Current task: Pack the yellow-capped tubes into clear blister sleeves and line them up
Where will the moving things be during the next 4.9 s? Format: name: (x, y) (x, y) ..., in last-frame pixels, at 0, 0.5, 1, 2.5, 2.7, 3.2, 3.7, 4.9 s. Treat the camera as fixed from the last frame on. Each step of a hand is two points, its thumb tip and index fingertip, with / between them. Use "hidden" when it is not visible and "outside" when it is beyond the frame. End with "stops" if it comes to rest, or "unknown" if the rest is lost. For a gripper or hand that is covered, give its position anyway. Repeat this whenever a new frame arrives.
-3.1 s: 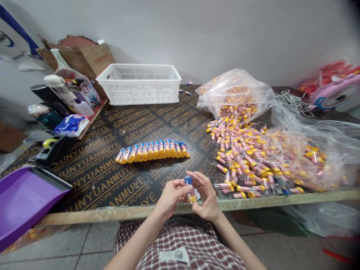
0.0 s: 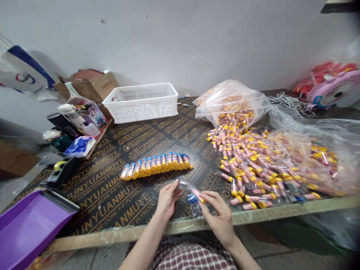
pink tube with yellow cap: (197, 194) (191, 202) (196, 208) (125, 170) (132, 170) hidden hidden hidden
clear sleeve with blue top: (183, 185) (189, 194) (194, 203) (125, 167) (133, 167) hidden hidden hidden
pink tube with yellow cap: hidden hidden hidden hidden hidden (207, 182) (208, 190) (197, 191)
clear sleeve with blue top: hidden hidden hidden hidden hidden (195, 200) (194, 198) (180, 187)
left hand: (179, 181)/(179, 185) (190, 192)/(190, 192) (197, 200)/(195, 203) (130, 165)/(129, 167) (132, 163)/(129, 168) (195, 199)/(190, 196) (190, 197)/(189, 197) (178, 182)/(177, 185)
right hand: (204, 204)/(199, 195) (200, 208)/(198, 189) (200, 218)/(198, 189) (222, 179)/(223, 171) (224, 180)/(222, 175) (210, 183)/(207, 176) (210, 191)/(208, 188) (204, 200)/(201, 193)

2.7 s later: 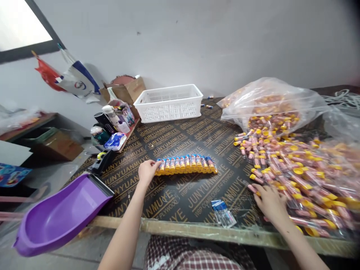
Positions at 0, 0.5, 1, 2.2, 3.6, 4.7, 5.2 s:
pink tube with yellow cap: hidden (237, 190) (239, 200) (226, 198) (224, 216) (188, 160) (194, 161)
clear sleeve with blue top: hidden (221, 208) (220, 205) (206, 191) (222, 211) (188, 157) (194, 158)
left hand: (158, 160)/(156, 164) (222, 206)/(215, 202) (215, 203)/(214, 203) (204, 185)/(203, 188) (227, 211)/(224, 211) (196, 157)/(188, 152) (205, 162)/(199, 163)
right hand: (256, 192)/(252, 186) (241, 192)/(237, 184) (241, 201)/(238, 197) (235, 210)/(231, 201) (228, 228)/(225, 197) (265, 199)/(266, 191) (257, 201)/(254, 193)

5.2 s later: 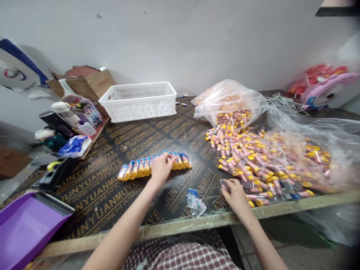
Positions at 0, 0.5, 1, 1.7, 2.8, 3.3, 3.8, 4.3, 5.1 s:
pink tube with yellow cap: hidden (228, 184) (206, 187) (206, 200) (191, 201) (193, 205) (192, 203) (158, 158) hidden
clear sleeve with blue top: hidden (196, 199) (192, 199) (184, 191) (188, 193) (192, 201) (191, 199) (158, 156) hidden
pink tube with yellow cap: hidden (225, 191) (207, 197) stops
left hand: (178, 159)/(173, 161) (192, 194)/(191, 195) (186, 200)/(188, 200) (181, 185)/(181, 188) (189, 191)/(192, 195) (195, 197)/(196, 199) (193, 196)/(192, 201) (165, 155)/(157, 152) (190, 199)/(187, 200)
right hand: (224, 187)/(222, 181) (227, 186)/(225, 182) (211, 186)/(208, 180) (200, 196)/(206, 174) (198, 207)/(196, 183) (198, 214)/(195, 185) (195, 212)/(194, 184) (201, 198)/(208, 174) (209, 195)/(206, 185)

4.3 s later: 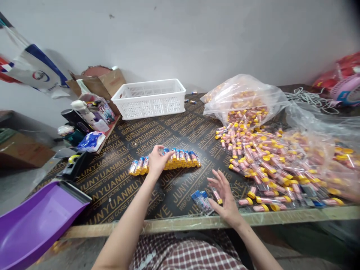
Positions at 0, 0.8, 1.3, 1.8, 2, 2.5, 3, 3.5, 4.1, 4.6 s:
pink tube with yellow cap: (217, 197) (218, 197) (222, 190) (208, 190) (204, 195) (202, 202) (204, 205) (204, 205) (162, 155) hidden
clear sleeve with blue top: hidden (200, 197) (197, 192) (190, 184) (190, 185) (200, 193) (203, 200) (203, 200) (161, 153) hidden
left hand: (174, 153)/(166, 149) (198, 197)/(196, 199) (196, 188)/(191, 189) (186, 179)/(185, 184) (186, 178)/(185, 184) (202, 192)/(201, 194) (207, 199)/(204, 200) (206, 199)/(202, 201) (167, 153)/(160, 151) (193, 181)/(190, 184)
right hand: (210, 198)/(218, 173) (218, 195)/(215, 185) (220, 191)/(218, 188) (214, 199)/(210, 189) (210, 201)/(204, 193) (208, 208)/(207, 183) (208, 215)/(208, 185) (207, 214)/(209, 184) (216, 197)/(221, 177) (245, 201)/(238, 193)

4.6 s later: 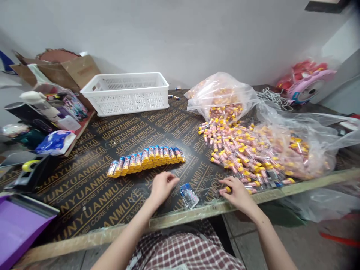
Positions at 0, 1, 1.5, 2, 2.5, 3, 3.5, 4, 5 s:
pink tube with yellow cap: (228, 190) (195, 180) (191, 184) (183, 191) (186, 196) (188, 199) (183, 195) (138, 157) hidden
clear sleeve with blue top: hidden (176, 179) (174, 178) (169, 180) (183, 189) (186, 195) (182, 192) (138, 154) hidden
left hand: (176, 177)/(173, 179) (176, 179)/(174, 181) (170, 175)/(169, 180) (175, 178)/(173, 178) (186, 188)/(187, 191) (190, 194)/(190, 198) (184, 187)/(182, 193) (143, 151)/(135, 157) (186, 192)/(184, 192)
right hand: (223, 189)/(218, 183) (199, 187)/(197, 181) (196, 192)/(191, 184) (191, 198)/(182, 194) (192, 200)/(193, 176) (192, 209)/(189, 181) (189, 206)/(192, 177) (197, 191)/(198, 172) (200, 182)/(200, 176)

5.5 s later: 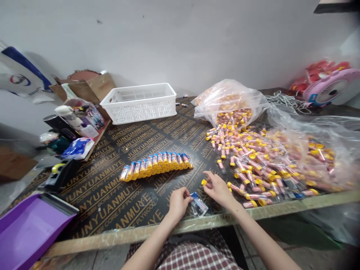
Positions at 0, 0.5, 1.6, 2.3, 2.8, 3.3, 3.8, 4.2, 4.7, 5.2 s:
pink tube with yellow cap: (207, 184) (200, 188) (188, 200) (196, 206) (194, 206) (120, 169) hidden hidden hidden hidden
clear sleeve with blue top: (196, 199) (184, 186) (184, 189) (194, 202) (193, 202) (119, 166) hidden hidden hidden hidden
pink tube with yellow cap: hidden hidden (215, 194) (215, 194) (215, 194) (215, 194) (215, 194) (215, 194) (214, 189) (199, 189)
clear sleeve with blue top: hidden hidden hidden hidden hidden hidden hidden (196, 199) (194, 198) (183, 185)
left hand: (192, 198)/(191, 199) (184, 187)/(179, 183) (187, 188)/(186, 187) (198, 199)/(196, 202) (196, 198)/(194, 202) (124, 164)/(119, 168) (130, 166)/(131, 170) (196, 200)/(193, 200) (191, 199)/(191, 199) (182, 185)/(179, 183)
right hand: (207, 185)/(203, 176) (207, 195)/(205, 189) (195, 209)/(191, 197) (201, 217)/(196, 188) (198, 216)/(196, 186) (208, 196)/(212, 175) (215, 188)/(215, 177) (213, 193)/(210, 187) (212, 189)/(209, 184) (206, 199)/(202, 191)

